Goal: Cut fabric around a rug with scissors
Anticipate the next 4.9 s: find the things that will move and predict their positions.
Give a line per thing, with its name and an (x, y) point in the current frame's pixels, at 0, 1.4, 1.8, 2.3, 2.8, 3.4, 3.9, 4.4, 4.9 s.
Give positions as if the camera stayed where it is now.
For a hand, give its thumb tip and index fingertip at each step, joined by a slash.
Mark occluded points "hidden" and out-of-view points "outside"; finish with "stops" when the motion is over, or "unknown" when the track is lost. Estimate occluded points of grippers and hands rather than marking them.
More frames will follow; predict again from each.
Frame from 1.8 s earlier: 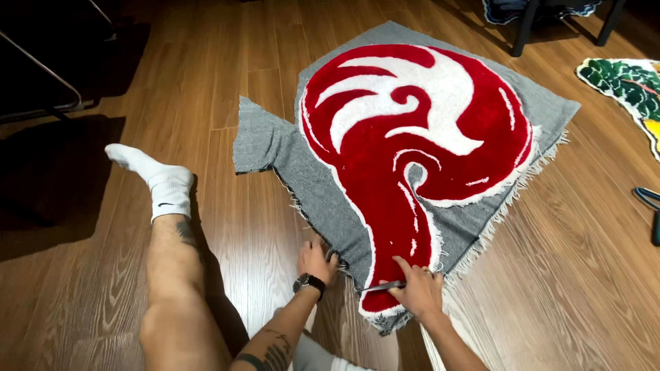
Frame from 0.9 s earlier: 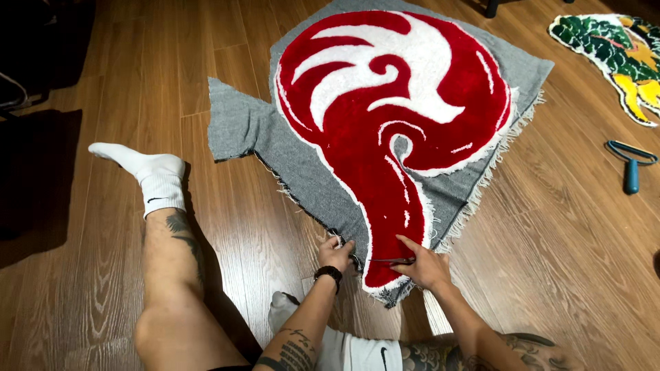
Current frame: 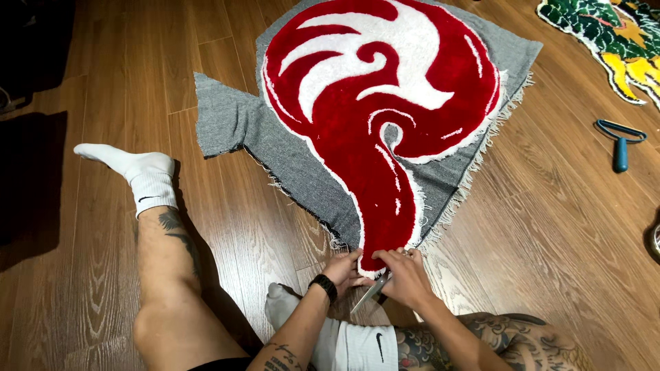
red-handled scissors: (375, 289) (434, 233) (482, 234) (485, 248) stops
left hand: (364, 248)/(368, 256) (368, 278)/(363, 278) (361, 251)/(350, 253) (368, 272)/(354, 233) (362, 259)/(351, 225) (372, 239)/(360, 210) (383, 242)/(374, 201) (386, 242)/(375, 209) (371, 214)/(357, 181)
right hand: (364, 285)/(371, 258) (428, 251)/(433, 240) (481, 242)/(494, 238) (429, 226)/(447, 212) (397, 222)/(425, 214) (423, 202)/(433, 215) (452, 151)/(460, 155) (458, 146)/(456, 152) (418, 158)/(431, 150)

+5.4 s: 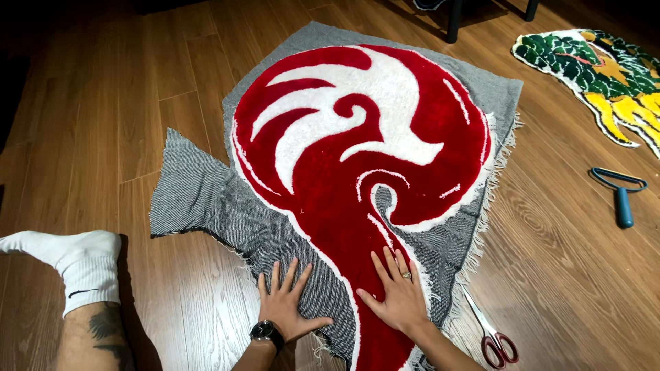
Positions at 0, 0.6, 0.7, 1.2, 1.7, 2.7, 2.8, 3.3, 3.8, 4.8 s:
right hand: (358, 290)/(373, 251) (345, 349)/(350, 305) (347, 361)/(351, 312) outside/(353, 331) outside/(357, 343) outside outside (404, 343)/(404, 339) (407, 338)/(403, 332) (404, 341)/(398, 324)

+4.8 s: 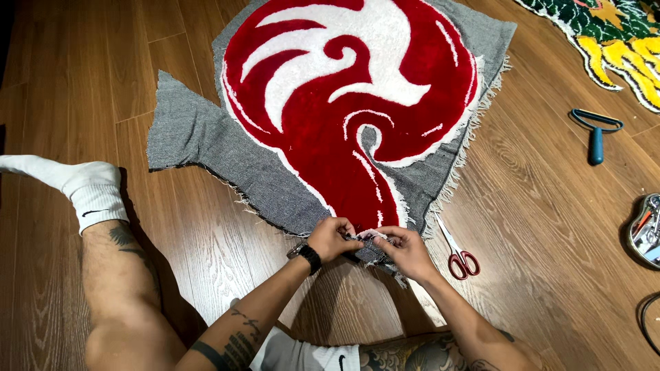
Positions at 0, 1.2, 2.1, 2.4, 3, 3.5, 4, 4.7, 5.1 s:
left hand: (362, 246)/(354, 237) (359, 250)/(356, 244) (363, 251)/(363, 235) (359, 244)/(364, 243) (357, 245)/(362, 241) (364, 248)/(361, 241) (367, 253)/(361, 242) (368, 255)/(364, 244) (369, 257)/(365, 246)
right hand: (376, 244)/(371, 231) (374, 239)/(374, 229) (370, 249)/(368, 231) (373, 249)/(368, 241) (372, 255)/(365, 250) (370, 250)/(374, 239) (370, 248)/(373, 234) (370, 239)/(365, 240) (374, 234)/(366, 243)

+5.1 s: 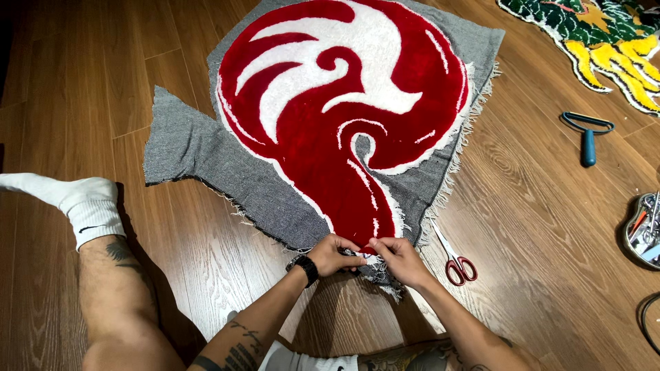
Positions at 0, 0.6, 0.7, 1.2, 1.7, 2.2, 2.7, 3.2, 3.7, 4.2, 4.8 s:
red-handled scissors: (454, 258) (454, 258) (454, 258) (452, 254) (451, 256) (379, 295) (340, 350) (324, 340) (328, 329) (328, 329) (332, 314)
left hand: (365, 264)/(361, 253) (351, 298)/(349, 276) (348, 297)/(345, 276) (336, 294)/(323, 291) (329, 287)/(327, 298) (331, 285)/(330, 287) (331, 281)/(318, 279) (331, 277)/(320, 274) (330, 278)/(318, 275) (329, 276)/(318, 274) (333, 280)/(322, 274)
right hand: (369, 241)/(362, 250) (357, 277)/(353, 279) (360, 274)/(356, 275) (447, 258)/(458, 245) (450, 276)/(463, 267) (378, 305)/(378, 300) (338, 339)/(332, 362) (314, 332)/(314, 336) (318, 326)/(317, 331) (319, 328)/(325, 338) (321, 307)/(324, 317)

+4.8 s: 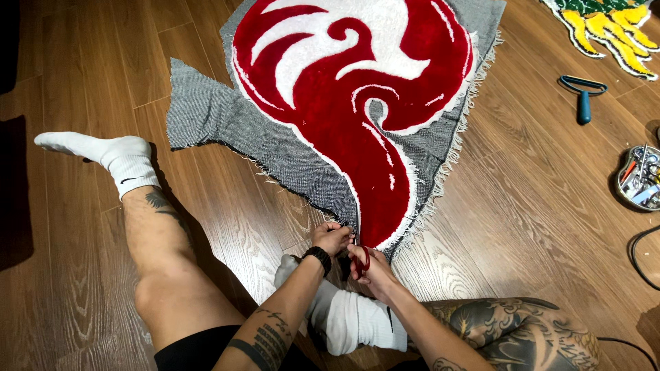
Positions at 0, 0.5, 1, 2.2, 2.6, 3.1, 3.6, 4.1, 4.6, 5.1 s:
red-handled scissors: (359, 248) (363, 244) (361, 239) (362, 224) (365, 221) (364, 218) (370, 210) (366, 203) (365, 198) (362, 193)
left hand: (353, 230)/(341, 227) (352, 224)/(348, 226) (353, 221)/(344, 226) (354, 219)/(354, 220) (351, 220)/(352, 220) (351, 221)/(351, 221) (356, 194)/(335, 211) (354, 197)/(334, 209) (354, 197)/(336, 208) (348, 205)/(339, 209)
right hand: (348, 246)/(350, 256) (352, 245)/(351, 258) (353, 242)/(350, 250) (355, 223)/(352, 236) (361, 219)/(358, 235) (360, 216)/(360, 229) (369, 208)/(366, 227) (361, 202)/(361, 219) (361, 197)/(361, 214) (359, 193)/(361, 210)

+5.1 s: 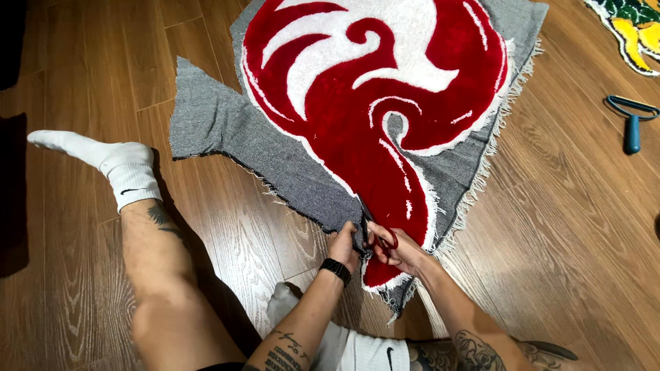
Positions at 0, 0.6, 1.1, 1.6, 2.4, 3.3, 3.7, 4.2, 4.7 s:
red-handled scissors: (373, 225) (373, 216) (374, 213) (375, 208) (374, 207) (368, 205) (363, 200) (360, 197) (356, 194)
left hand: (357, 232)/(346, 234) (358, 230)/(352, 231) (345, 200)/(346, 217) (346, 211)/(336, 218) (352, 206)/(343, 213) (352, 215)/(345, 222) (351, 213)/(343, 221) (351, 216)/(343, 225) (351, 213)/(340, 228)
right hand: (369, 225)/(371, 242) (367, 217)/(370, 233) (367, 213)/(372, 229) (371, 207)/(377, 226) (367, 209)/(374, 223) (356, 210)/(372, 221) (353, 203)/(364, 216) (348, 199)/(360, 212) (343, 194)/(356, 207)

